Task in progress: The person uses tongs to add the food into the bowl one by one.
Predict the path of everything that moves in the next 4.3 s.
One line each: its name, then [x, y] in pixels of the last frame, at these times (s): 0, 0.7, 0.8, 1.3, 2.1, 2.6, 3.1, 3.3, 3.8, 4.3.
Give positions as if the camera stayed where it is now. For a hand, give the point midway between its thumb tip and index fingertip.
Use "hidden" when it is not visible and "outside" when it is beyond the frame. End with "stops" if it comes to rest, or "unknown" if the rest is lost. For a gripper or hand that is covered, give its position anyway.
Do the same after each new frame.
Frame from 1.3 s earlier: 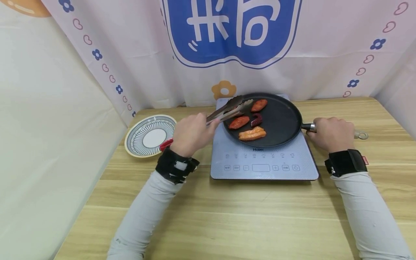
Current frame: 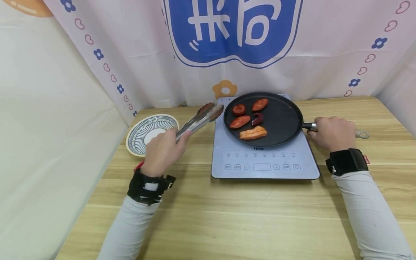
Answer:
metal tongs with red handles: [189, 127] [174, 127] [174, 127] [165, 128] [150, 131] [143, 135] [144, 138] [144, 138] [144, 138] hidden
left hand: [179, 138] [166, 138] [164, 138] [158, 138] [144, 141] [136, 145] [136, 149] stops

